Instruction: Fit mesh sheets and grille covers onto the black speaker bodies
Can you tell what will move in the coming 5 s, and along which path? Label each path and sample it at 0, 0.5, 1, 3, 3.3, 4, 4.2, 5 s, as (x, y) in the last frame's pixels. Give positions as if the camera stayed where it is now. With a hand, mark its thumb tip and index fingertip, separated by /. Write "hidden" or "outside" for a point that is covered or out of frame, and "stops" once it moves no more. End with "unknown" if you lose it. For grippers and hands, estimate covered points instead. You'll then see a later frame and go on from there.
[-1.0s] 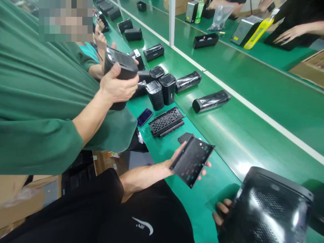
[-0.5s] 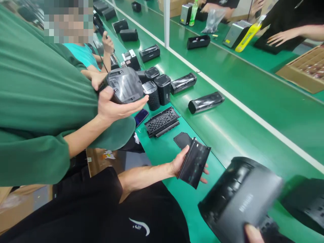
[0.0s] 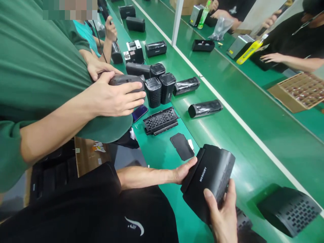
black speaker body: (210, 182) (207, 175) (214, 179) (208, 217) (196, 211) (201, 205) (222, 201) (274, 177)
black perforated grille cover: (189, 177) (189, 179) (201, 175) (209, 223) (198, 217) (208, 205) (235, 200) (291, 182)
left hand: (194, 159)/(211, 174) (194, 159)/(210, 172) (203, 156)/(206, 158) (206, 139)/(207, 142) (185, 176)/(183, 171) (191, 175)/(190, 169) (199, 176)/(196, 159) (209, 169)/(210, 170)
right hand: (206, 190)/(230, 180) (206, 184)/(223, 176) (202, 192)/(228, 197) (197, 231)/(210, 226) (193, 227)/(201, 219) (199, 228)/(200, 218) (230, 226)/(223, 214) (234, 211)/(237, 220)

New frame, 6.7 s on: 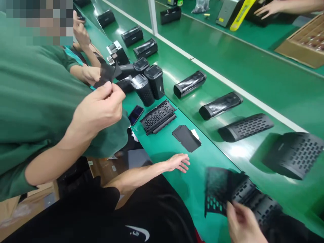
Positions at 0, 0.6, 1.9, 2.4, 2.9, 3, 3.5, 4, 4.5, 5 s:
black perforated grille cover: (221, 192) (188, 178) (188, 178) (188, 178) (188, 175) (187, 175) (184, 172) (194, 187) (195, 193) (194, 194)
black mesh sheet: hidden (183, 134) (214, 178) (205, 183) (193, 175) (192, 174) (188, 172) (198, 190) (206, 203) (209, 210)
left hand: (187, 155)/(189, 161) (176, 135)/(177, 136) (139, 130)/(142, 131) (213, 181)/(204, 177) (184, 166)/(184, 165) (183, 166)/(183, 161) (182, 159)/(180, 157) (189, 171)/(187, 163) (196, 184)/(192, 173) (194, 193)/(194, 178)
right hand: (220, 195)/(223, 196) (182, 136)/(183, 140) (228, 180)/(221, 173) (213, 186)/(209, 178) (202, 178)/(203, 183) (202, 178)/(202, 180) (203, 172)/(204, 174) (217, 199)/(218, 196) (227, 215)/(228, 211) (231, 219)/(229, 210)

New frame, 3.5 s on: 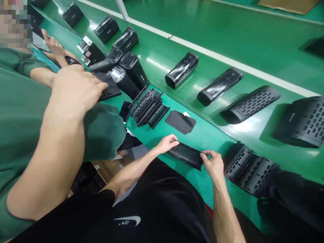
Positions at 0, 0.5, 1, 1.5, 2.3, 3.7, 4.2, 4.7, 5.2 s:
black perforated grille cover: (186, 156) (196, 167) (199, 173) (198, 173) (196, 173) (199, 173) (200, 173) (196, 169) (196, 170)
black mesh sheet: (186, 155) (195, 168) (204, 179) (208, 184) (200, 179) (203, 177) (203, 177) (200, 173) (199, 173)
left hand: (179, 144)/(177, 143) (184, 153)/(182, 147) (191, 163)/(188, 155) (191, 172)/(190, 158) (184, 171)/(185, 157) (183, 170)/(187, 156) (184, 170)/(187, 155) (183, 162)/(184, 153) (183, 162)/(183, 153)
right hand: (201, 152)/(202, 153) (214, 172)/(216, 170) (225, 184)/(227, 180) (229, 187)/(228, 179) (219, 181)/(221, 174) (222, 183)/(223, 173) (221, 182)/(225, 176) (219, 178)/(222, 173) (219, 179)/(223, 174)

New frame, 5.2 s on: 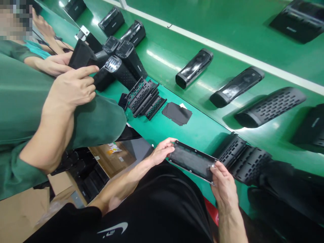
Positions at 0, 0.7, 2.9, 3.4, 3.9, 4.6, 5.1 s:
black speaker body: (237, 86) (237, 86) (198, 145) (191, 144) (187, 147) (194, 137) (202, 166)
black perforated grille cover: (191, 161) (192, 162) (175, 142) (177, 140) (174, 146) (179, 134) (189, 170)
left hand: (176, 149)/(178, 142) (176, 151)/(178, 142) (173, 138)/(188, 129) (174, 139)/(188, 125) (175, 141)/(184, 122) (184, 135)/(182, 116) (171, 146)/(183, 114)
right hand: (210, 165)/(214, 162) (211, 164)/(215, 163) (194, 153)/(223, 124) unknown

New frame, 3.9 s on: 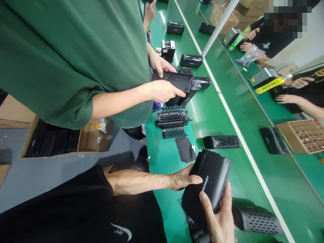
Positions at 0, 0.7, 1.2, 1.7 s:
black speaker body: (208, 188) (213, 183) (233, 218) (229, 213)
black perforated grille cover: (191, 177) (195, 169) (205, 208) (204, 212)
left hand: (197, 174)/(213, 166) (202, 174)/(203, 157) (200, 178)/(220, 162) (206, 185)/(216, 165)
right hand: (202, 193)/(226, 184) (195, 199)/(238, 211) unknown

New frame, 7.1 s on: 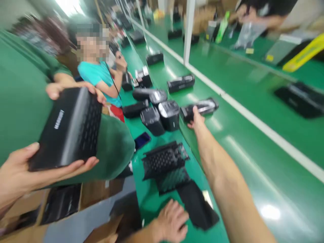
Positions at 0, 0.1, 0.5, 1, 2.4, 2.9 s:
left hand: (177, 186)/(177, 175) (182, 210)/(182, 199) (185, 217)/(186, 211) (183, 239)/(183, 232) (194, 216)/(192, 206) unknown

